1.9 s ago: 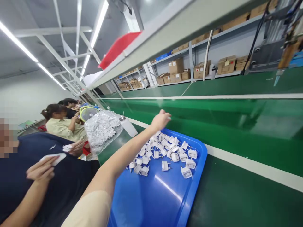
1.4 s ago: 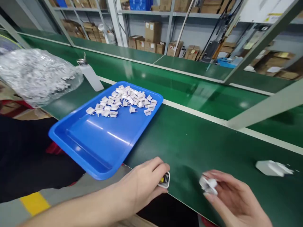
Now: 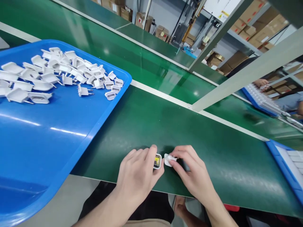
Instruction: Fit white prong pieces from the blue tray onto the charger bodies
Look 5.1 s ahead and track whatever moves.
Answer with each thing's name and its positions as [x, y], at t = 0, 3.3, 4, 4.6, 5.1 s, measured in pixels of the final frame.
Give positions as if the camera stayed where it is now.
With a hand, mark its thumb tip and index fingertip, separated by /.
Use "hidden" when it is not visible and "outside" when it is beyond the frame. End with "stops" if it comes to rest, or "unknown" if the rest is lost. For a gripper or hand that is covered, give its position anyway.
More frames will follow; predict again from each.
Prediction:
white charger body: [157, 161] hidden [263, 149] [263, 149] hidden
white prong piece: [169, 160] hidden hidden [281, 150] hidden
white prong piece: hidden [81, 148] [149, 169] [151, 163] [152, 162]
left hand: [157, 156]/[156, 153] [76, 155]/[77, 130] [142, 177]/[146, 161] [145, 168]/[146, 153] [145, 165]/[147, 149]
right hand: [173, 158]/[171, 159] [155, 191]/[151, 181] [160, 167]/[151, 172] [158, 167]/[154, 172] [160, 164]/[157, 169]

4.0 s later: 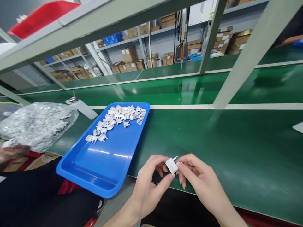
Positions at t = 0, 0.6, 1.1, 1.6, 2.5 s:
white prong piece: [171, 165] [175, 163] [176, 162] [177, 167] [180, 170]
left hand: [169, 173]/[168, 160] [171, 168]/[170, 156] [171, 165]/[169, 152] [175, 177]/[177, 160] [175, 168]/[178, 172]
right hand: [176, 161]/[174, 168] [181, 166]/[180, 171] [183, 164]/[182, 168] [184, 162]/[185, 170] [187, 162]/[190, 173]

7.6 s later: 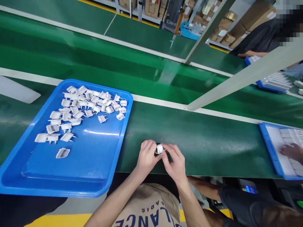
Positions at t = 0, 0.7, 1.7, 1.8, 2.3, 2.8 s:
right hand: [164, 150]/[159, 145] [169, 151]/[168, 144] [168, 157]/[165, 154] [168, 156]/[164, 154] [167, 153]/[163, 153] [167, 153]/[162, 153]

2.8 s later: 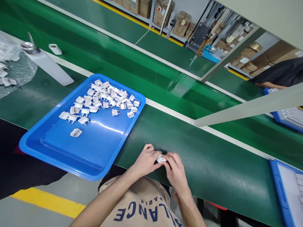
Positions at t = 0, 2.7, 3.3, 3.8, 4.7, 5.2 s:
white prong piece: [162, 159] [246, 172] stops
white charger body: [159, 160] [238, 169] stops
white prong piece: [76, 132] [76, 132] [151, 157] [168, 161] [157, 159] [167, 160]
white charger body: [55, 49] [102, 55] [157, 163] [180, 170] [166, 165] [171, 162]
left hand: [162, 159]/[162, 158] [116, 56]/[109, 53] [144, 157]/[148, 148] [160, 166]/[164, 156] [158, 160]/[157, 157] [162, 160]/[158, 156]
right hand: [165, 159]/[161, 157] [158, 155]/[154, 150] [158, 164]/[156, 157] [179, 166]/[175, 155] [165, 161]/[159, 162] [176, 159]/[170, 156]

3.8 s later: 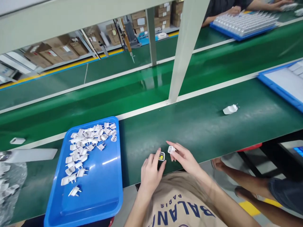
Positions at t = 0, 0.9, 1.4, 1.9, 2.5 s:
white prong piece: [171, 150] [157, 156] [159, 152] [159, 152] [156, 155]
white charger body: [161, 156] [156, 159] [158, 156] [158, 156] [155, 158]
left hand: [162, 160]/[160, 150] [158, 157]/[157, 155] [160, 155]/[157, 154] [160, 155]/[158, 153] [157, 156]/[157, 154]
right hand: [171, 150]/[165, 142] [158, 155]/[156, 159] [157, 149]/[157, 148] [156, 153]/[157, 150] [153, 158]/[159, 157]

